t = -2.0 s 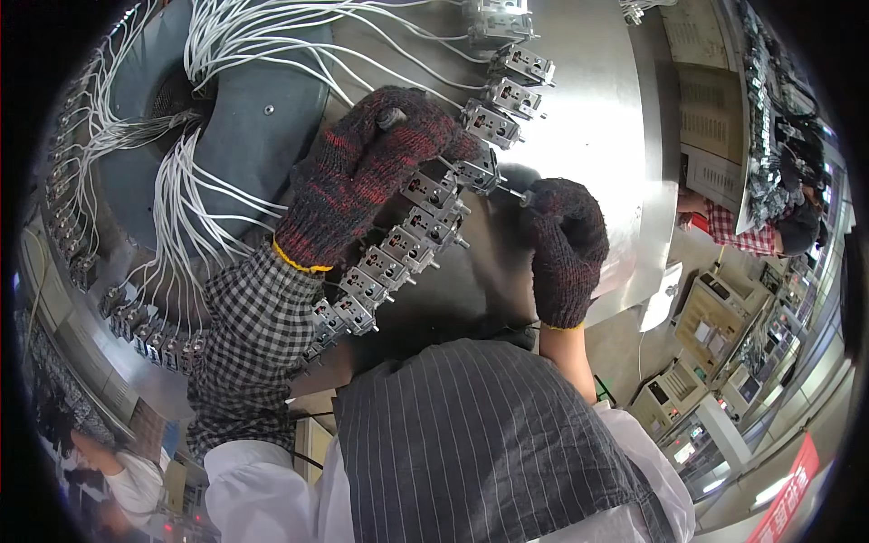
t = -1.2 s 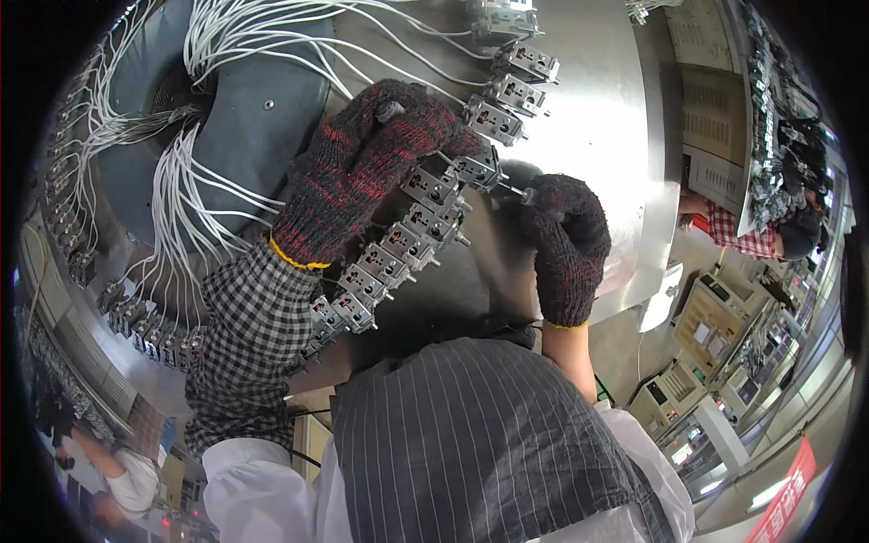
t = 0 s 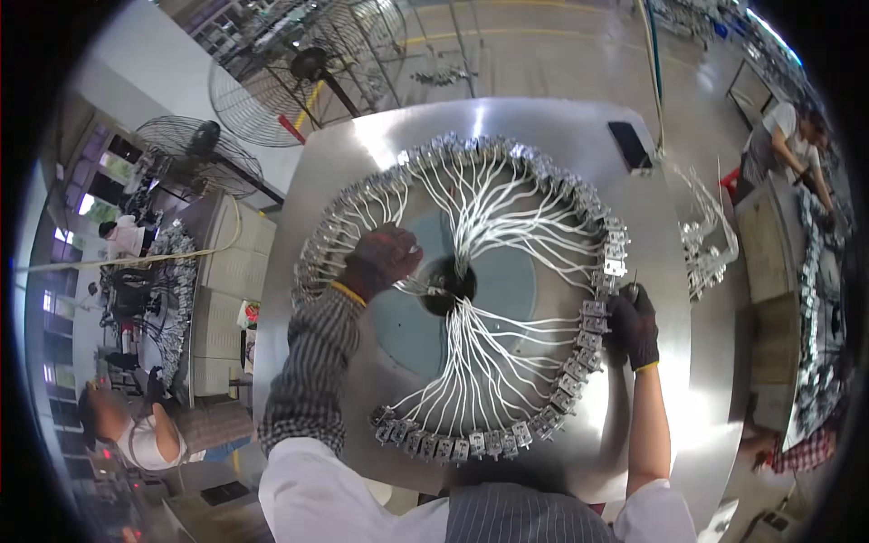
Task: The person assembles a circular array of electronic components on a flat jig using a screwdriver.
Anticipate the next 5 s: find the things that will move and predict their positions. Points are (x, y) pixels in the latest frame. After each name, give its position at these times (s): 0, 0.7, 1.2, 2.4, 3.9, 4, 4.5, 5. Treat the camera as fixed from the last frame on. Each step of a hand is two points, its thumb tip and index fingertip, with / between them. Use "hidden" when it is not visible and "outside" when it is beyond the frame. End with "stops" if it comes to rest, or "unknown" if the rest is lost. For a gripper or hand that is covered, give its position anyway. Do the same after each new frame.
screwdriver with gray handle: (634, 289) (629, 286) (637, 274) (665, 311) stops
screwdriver with white collar: hidden hidden (580, 268) (599, 291) stops
metal thermostat component: (570, 379) (570, 379) (570, 379) (627, 300) (630, 303) stops
left hand: (418, 251)/(409, 245) (424, 278)/(424, 266) (567, 260)/(576, 261) (602, 283)/(614, 283) (607, 279)/(613, 280) stops
right hand: (619, 300)/(620, 301) (626, 291)/(627, 285) (620, 282)/(631, 282) (672, 317)/(671, 307) (663, 313)/(663, 303) stops

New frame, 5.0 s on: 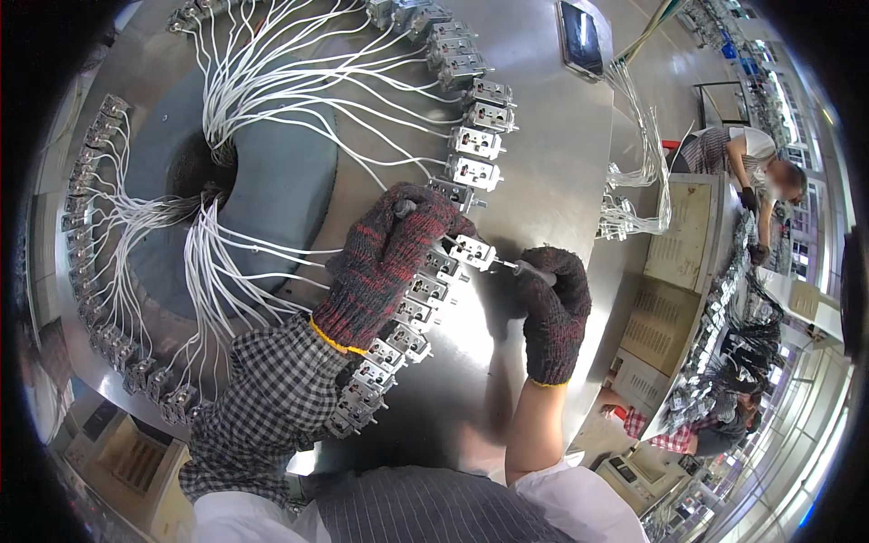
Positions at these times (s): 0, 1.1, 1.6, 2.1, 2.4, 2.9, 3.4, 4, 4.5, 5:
screwdriver with gray handle: (527, 270) (523, 272) (525, 272) (529, 276) (529, 276) (528, 274) (521, 270) (524, 272) (509, 300) (507, 303)
screwdriver with white collar: (424, 223) (420, 223) (423, 230) (418, 222) (416, 221) (419, 219) (420, 218) (416, 218) (402, 245) (419, 255)
metal thermostat component: (474, 252) (472, 252) (475, 253) (474, 251) (473, 251) (473, 249) (470, 249) (471, 248) (477, 231) (477, 231)
metal thermostat component: (437, 265) (437, 265) (437, 265) (437, 265) (437, 265) (437, 265) (437, 265) (437, 265) (462, 263) (472, 277)
left hand: (438, 213)/(448, 213) (434, 214)/(446, 210) (443, 224)/(448, 215) (423, 208)/(437, 204) (425, 207)/(442, 206) (418, 200)/(444, 203) (419, 196)/(442, 207) (412, 200)/(436, 210) (401, 226)/(423, 232) (421, 240)/(435, 246)
right hand: (534, 275)/(536, 258) (530, 274)/(530, 265) (530, 276)/(533, 268) (524, 286)/(537, 266) (523, 287)/(538, 268) (526, 286)/(536, 266) (527, 278)/(530, 264) (525, 277)/(534, 259) (518, 310)/(521, 294) (518, 309)/(517, 296)

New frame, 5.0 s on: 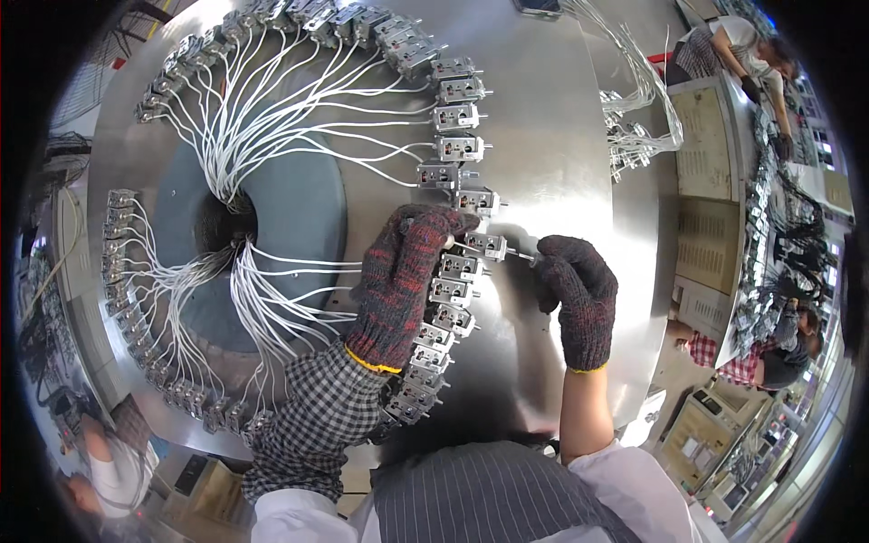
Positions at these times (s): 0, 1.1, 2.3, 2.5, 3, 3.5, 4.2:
left hand: (433, 224)/(451, 225) (425, 225)/(436, 219) (440, 231)/(444, 225) (445, 231)/(448, 225) (428, 224)/(436, 220) (434, 232)/(442, 227) (413, 217)/(436, 223)
right hand: (551, 262)/(549, 250) (543, 269)/(545, 251) (544, 274)/(545, 257) (548, 272)/(549, 258) (546, 276)/(551, 255) (541, 270)/(547, 255) (531, 283)/(543, 260)

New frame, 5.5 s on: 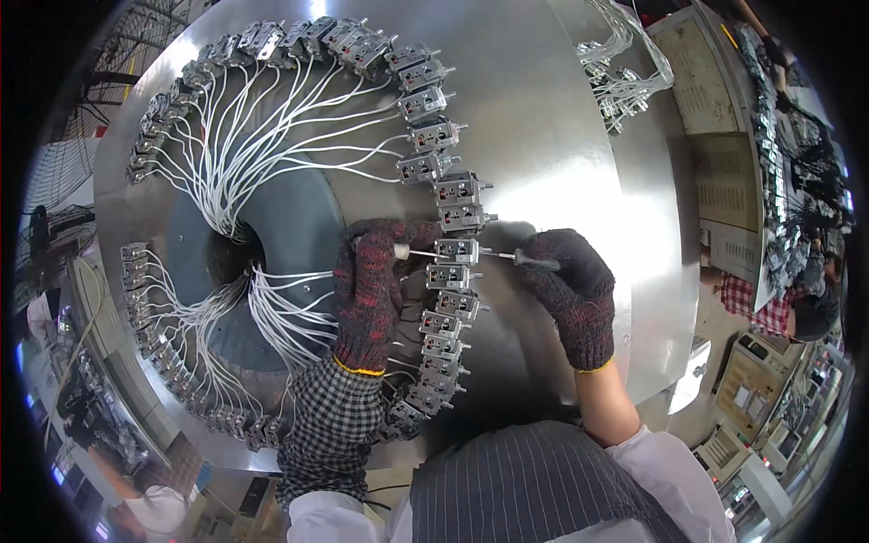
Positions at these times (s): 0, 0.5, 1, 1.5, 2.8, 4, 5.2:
screwdriver with white collar: (399, 251) (400, 247) (404, 245) (401, 243) (410, 248) (406, 243) (401, 270)
left hand: (364, 238)/(398, 224) (384, 236)/(402, 225) (392, 233)/(405, 221) (388, 237)/(394, 222) (404, 244)/(405, 219) (395, 234)/(413, 223) (381, 258)/(404, 248)
right hand: (531, 272)/(534, 251) (534, 264)/(536, 241) (535, 259)/(540, 232) (530, 258)/(532, 236) (542, 251)/(543, 231) (534, 261)/(540, 238) (528, 289)/(530, 267)

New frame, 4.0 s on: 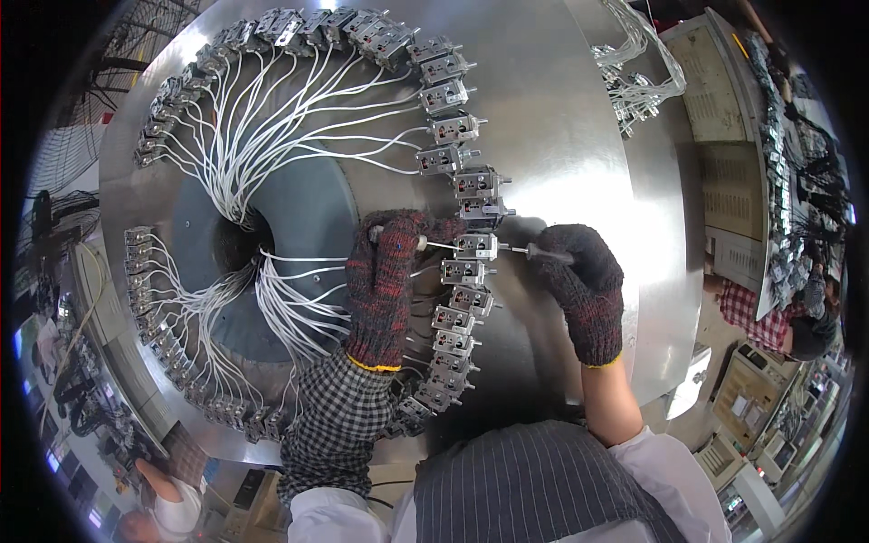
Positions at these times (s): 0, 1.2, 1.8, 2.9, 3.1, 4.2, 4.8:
screwdriver with gray handle: (542, 252) (530, 278) (534, 280) (535, 280) (537, 281) (534, 274) (532, 305)
screwdriver with white collar: (411, 242) (406, 268) (413, 273) (418, 272) (415, 266) (414, 256) (415, 280)
left hand: (402, 232)/(419, 221) (386, 256)/(409, 246) (407, 268)/(421, 256) (420, 266)/(433, 249) (401, 259)/(416, 244) (410, 248)/(430, 237) (405, 269)/(432, 267)
right hand: (539, 264)/(546, 241) (533, 292)/(535, 270) (529, 290)/(532, 270) (542, 284)/(540, 268) (540, 287)/(539, 271) (533, 285)/(543, 265) (536, 315)/(540, 299)

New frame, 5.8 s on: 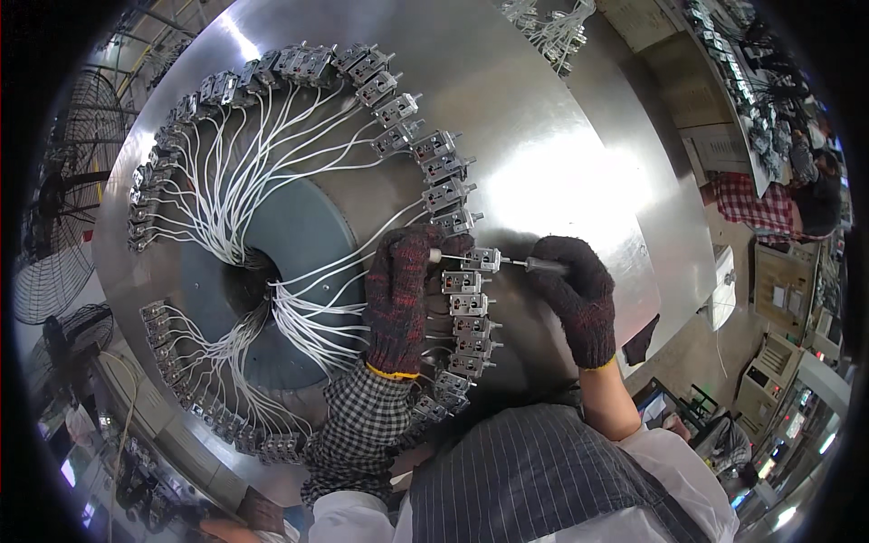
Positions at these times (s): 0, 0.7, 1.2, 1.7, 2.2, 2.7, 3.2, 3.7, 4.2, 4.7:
screwdriver with gray handle: (539, 265) (539, 266) (539, 267) (539, 266) (538, 267) (535, 266) (537, 281) (522, 284) stops
screwdriver with white collar: (426, 255) (430, 259) (433, 261) (433, 261) (428, 257) (423, 257) (402, 279) (405, 280) stops
left hand: (413, 241)/(432, 236) (424, 249)/(447, 246) (431, 250)/(450, 246) (427, 253)/(442, 243) (404, 248)/(439, 236) (410, 248)/(431, 239) (373, 276)/(393, 262) (380, 276)/(401, 264) (395, 276)/(409, 264) (395, 274)/(411, 267)
right hand: (542, 274)/(545, 252) (541, 272)/(541, 257) (543, 272)/(541, 254) (542, 274)/(540, 259) (543, 277)/(543, 260) (536, 280)/(542, 261) (541, 295)/(541, 271) (524, 297)/(521, 277) (523, 294)/(521, 274) (529, 290)/(529, 275)

